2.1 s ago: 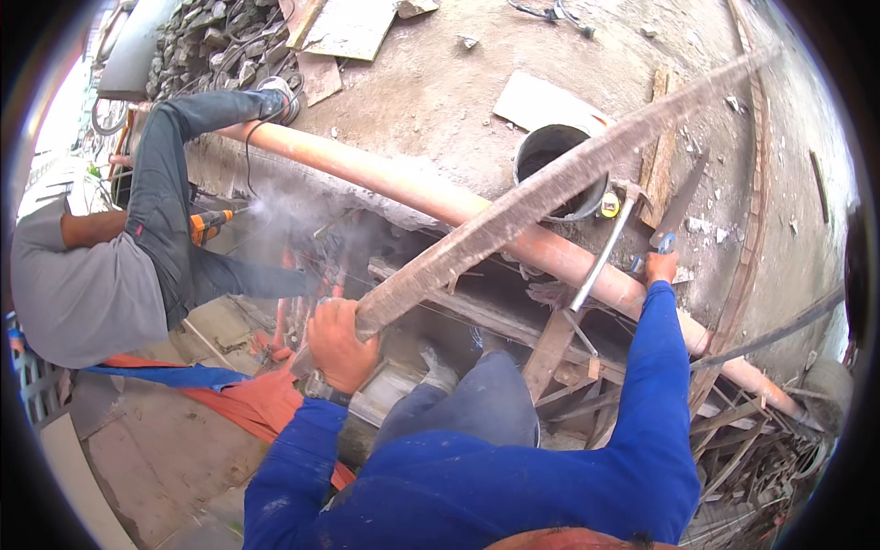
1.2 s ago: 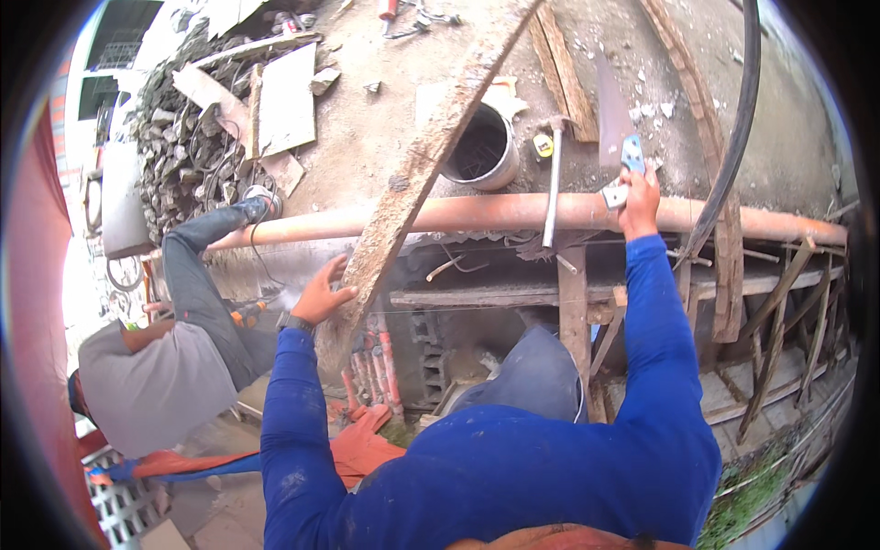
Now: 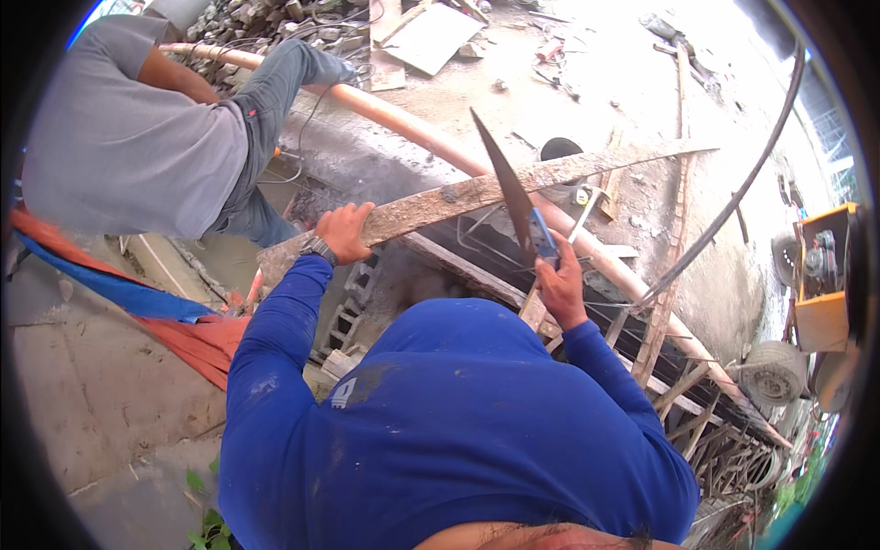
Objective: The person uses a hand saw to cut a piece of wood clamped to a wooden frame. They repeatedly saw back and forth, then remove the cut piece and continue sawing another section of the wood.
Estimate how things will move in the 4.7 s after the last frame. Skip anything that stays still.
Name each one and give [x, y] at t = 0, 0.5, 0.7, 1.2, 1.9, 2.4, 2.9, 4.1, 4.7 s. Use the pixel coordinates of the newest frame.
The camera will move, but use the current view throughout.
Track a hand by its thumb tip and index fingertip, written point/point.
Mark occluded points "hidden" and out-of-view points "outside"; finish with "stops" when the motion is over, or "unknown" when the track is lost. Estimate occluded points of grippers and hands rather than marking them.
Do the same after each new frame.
hand saw with blue handle: [517, 201] [506, 208] [498, 206] [488, 197] [502, 214] [485, 186] [516, 240] [518, 243] [528, 248]
long cement-stained wooden plank: [474, 192] [470, 190] [469, 189] [488, 184] [494, 186] [468, 189] stops
left hand: [362, 248]/[368, 208] [367, 250]/[368, 199] [392, 222]/[382, 186] [454, 178]/[438, 184] [464, 179]/[448, 188] [440, 194]/[416, 189] [443, 189]/[416, 200] stops
right hand: [539, 263]/[545, 232] [527, 265]/[531, 236] [520, 262]/[523, 234] [514, 250]/[515, 222] [527, 261]/[527, 234] [511, 226]/[507, 217] [544, 285]/[543, 270] [552, 304]/[548, 290] [557, 297]/[553, 282]

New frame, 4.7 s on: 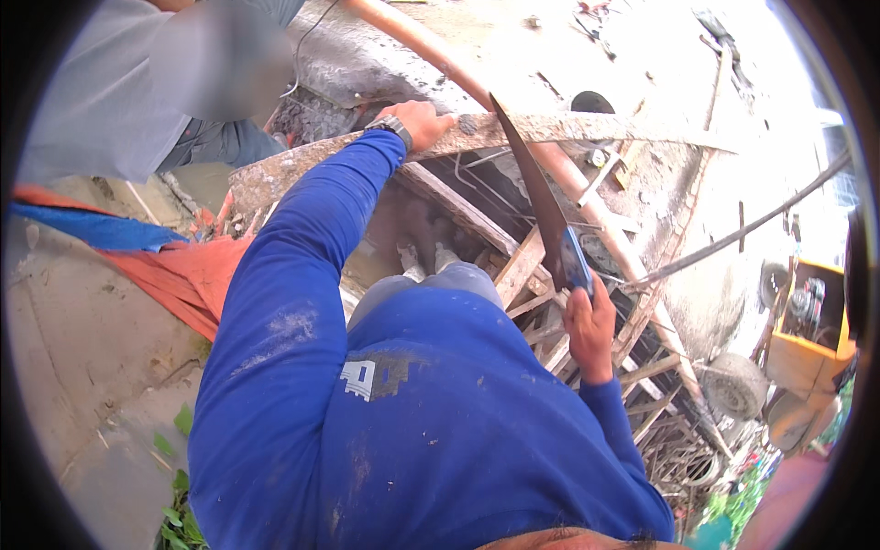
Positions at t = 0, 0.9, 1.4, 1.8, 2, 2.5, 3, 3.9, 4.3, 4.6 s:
hand saw with blue handle: [547, 209] [498, 85] [520, 136] [494, 90] [498, 92] [553, 210] [548, 193] [496, 88] [552, 219] [488, 74]
left hand: [454, 118]/[424, 122] [458, 114]/[426, 117] [459, 121]/[429, 125] [489, 133]/[457, 115] [491, 145]/[461, 118] [474, 156]/[452, 125] [474, 145]/[455, 117] [478, 150]/[460, 122] [482, 146]/[462, 119] [474, 147]/[455, 117]
right hand: [569, 272]/[567, 253] [521, 126]/[522, 125] [552, 180]/[551, 171] [524, 131]/[515, 126] [523, 135]/[515, 141] [598, 285]/[580, 267] [586, 255]/[575, 240] [520, 122]/[518, 124] [594, 311]/[584, 287] [512, 110]/[507, 110]

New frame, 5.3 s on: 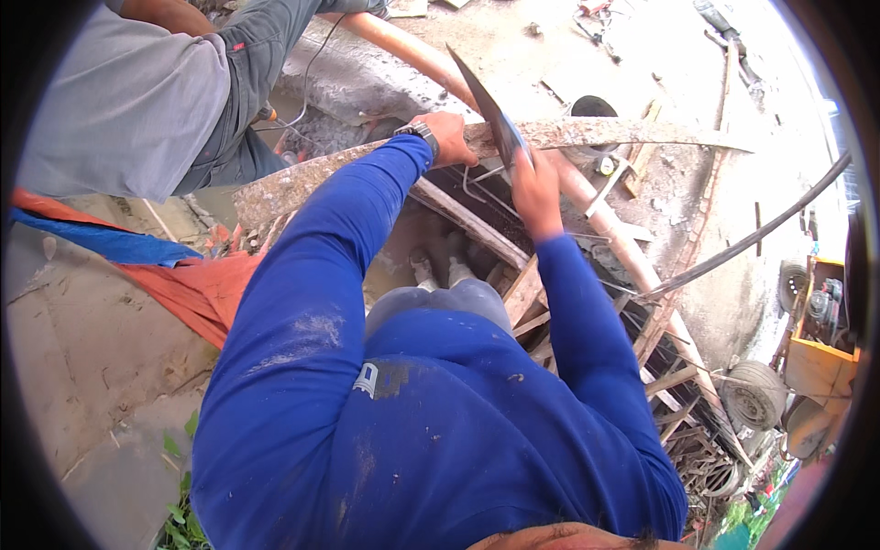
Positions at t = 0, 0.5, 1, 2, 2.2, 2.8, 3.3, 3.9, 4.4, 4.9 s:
hand saw with blue handle: [490, 113] [480, 85] [506, 141] [536, 214] [527, 192] [543, 224] [534, 224] [511, 170] [473, 99] [500, 130]
long cement-stained wooden plank: [484, 139] [485, 139] [486, 141] [487, 145] [487, 146] [490, 146] [487, 142] [505, 140] [480, 142] [494, 146]
left hand: [471, 162]/[452, 135] [473, 167]/[454, 137] [474, 164]/[455, 140] [479, 169]/[458, 145] [479, 168]/[458, 146] [479, 168]/[457, 149] [475, 165]/[455, 143] [468, 167]/[453, 137] [467, 170]/[447, 141] [483, 173]/[468, 149]
right hand: [520, 154]/[516, 150] [509, 116]/[504, 124] [540, 196]/[539, 188] [571, 279]/[564, 260] [562, 258]/[563, 235] [583, 296]/[575, 277] [571, 296]/[564, 274] [532, 238]/[529, 221] [498, 140]/[493, 138] [534, 175]/[539, 176]

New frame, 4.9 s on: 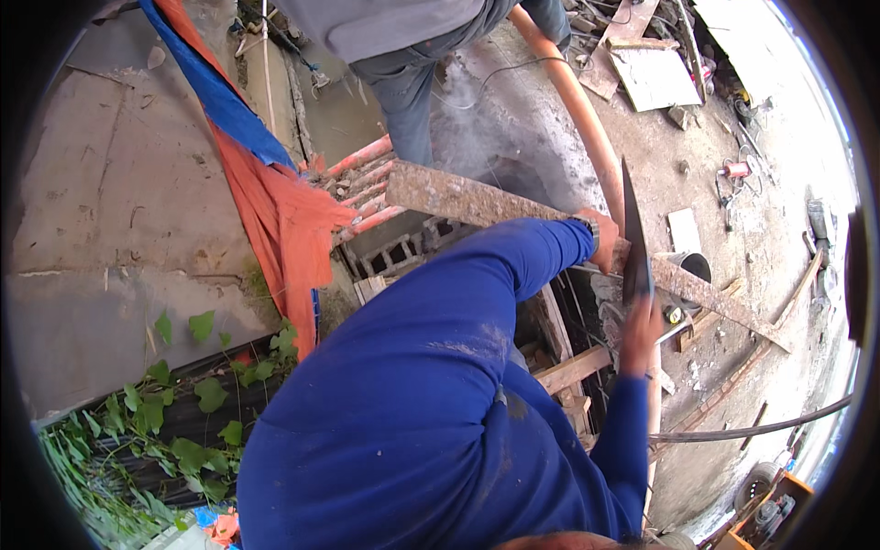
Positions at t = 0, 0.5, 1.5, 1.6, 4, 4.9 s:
hand saw with blue handle: [635, 247] [623, 355] [628, 321] [628, 343] [632, 206] [623, 352]
long cement-stained wooden plank: [622, 256] [632, 257] [630, 240] [629, 242] [614, 245] [625, 246]
left hand: [602, 272]/[599, 244] [603, 266]/[599, 236] [584, 233]/[591, 203] [583, 234]/[590, 204] [589, 259]/[594, 229] [601, 256]/[606, 230]
right hand: [640, 299]/[640, 301] [618, 421]/[616, 404] [609, 358]/[613, 339] [604, 386]/[611, 365] [633, 251]/[631, 242] [616, 430]/[619, 408]

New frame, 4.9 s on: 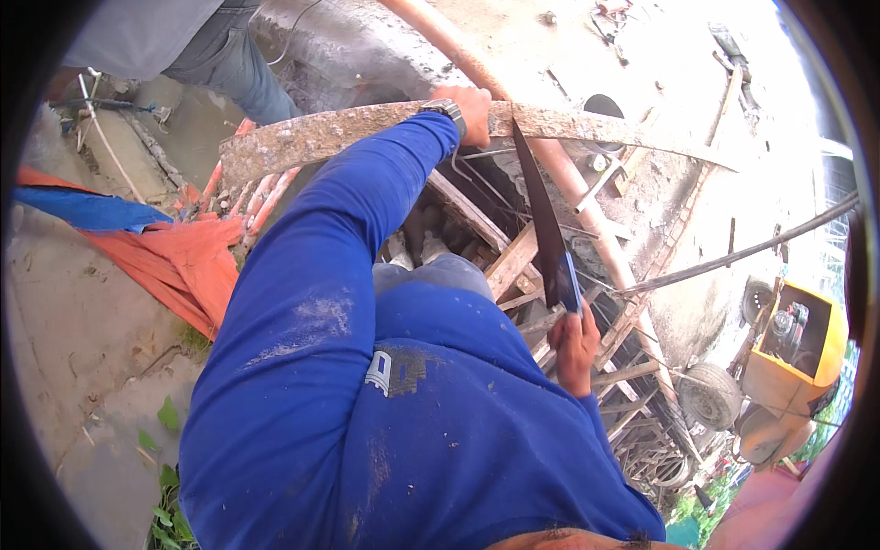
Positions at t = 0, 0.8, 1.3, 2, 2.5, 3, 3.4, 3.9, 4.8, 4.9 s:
hand saw with blue handle: [546, 230] [521, 152] [545, 229] [541, 231] [530, 206] [505, 108] [522, 176] [546, 240] [518, 134] [497, 86]
right hand: [575, 314]/[568, 289] [545, 212]/[540, 197] [569, 304]/[564, 279] [565, 293]/[560, 270] [551, 274]/[547, 254] [514, 152]/[510, 145] [542, 231]/[544, 209] [569, 316]/[564, 289] [538, 180]/[534, 167] [514, 131]/[509, 129]

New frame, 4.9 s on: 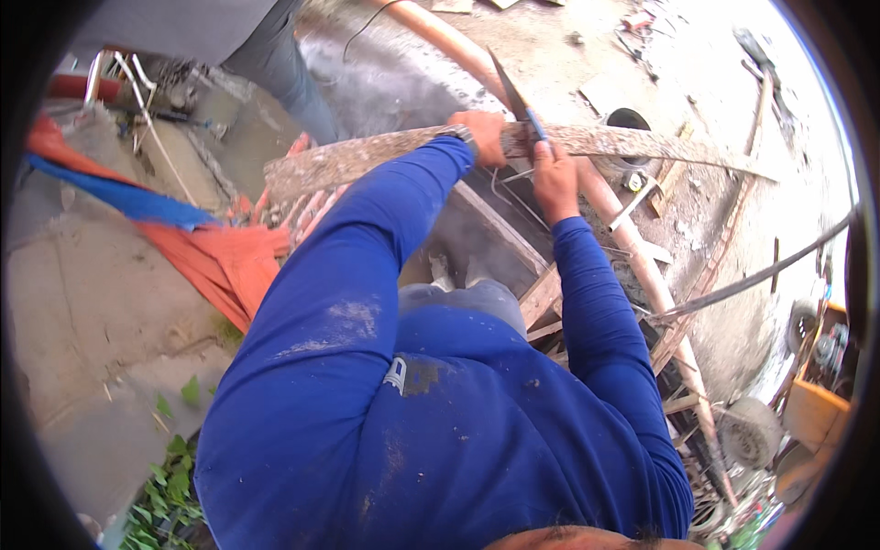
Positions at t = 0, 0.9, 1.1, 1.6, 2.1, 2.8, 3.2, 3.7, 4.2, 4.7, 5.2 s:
hand saw with blue handle: [517, 104] [546, 169] [582, 243] [551, 168] [517, 112] [515, 98] [561, 244] [527, 141] [536, 160] [702, 172] [683, 232]
long cement-stained wooden plank: [516, 139] [541, 143] [557, 146] [553, 141] [533, 138] [513, 137] [527, 149] [517, 138] [647, 143] stops
short wooden plank piece: hidden hidden hidden hidden hidden hidden hidden hidden [451, 163] [376, 192] [385, 188]
left hand: [500, 162]/[494, 131] [509, 163]/[503, 140] [514, 163]/[513, 135] [515, 164]/[512, 133] [504, 161]/[500, 132] [497, 159]/[493, 128] [501, 166]/[495, 136] [492, 162]/[487, 125] [470, 174]/[447, 142] [397, 193]/[358, 164] [405, 194]/[376, 154]
right hand: [537, 147]/[534, 146] [574, 228]/[569, 215] [614, 309]/[605, 294] [587, 219]/[580, 227] [548, 147]/[541, 162] [534, 134]/[531, 133] [582, 318]/[579, 297] [546, 201]/[547, 188] [558, 234]/[561, 211] [671, 200]/[692, 194] [655, 240]/[669, 239]

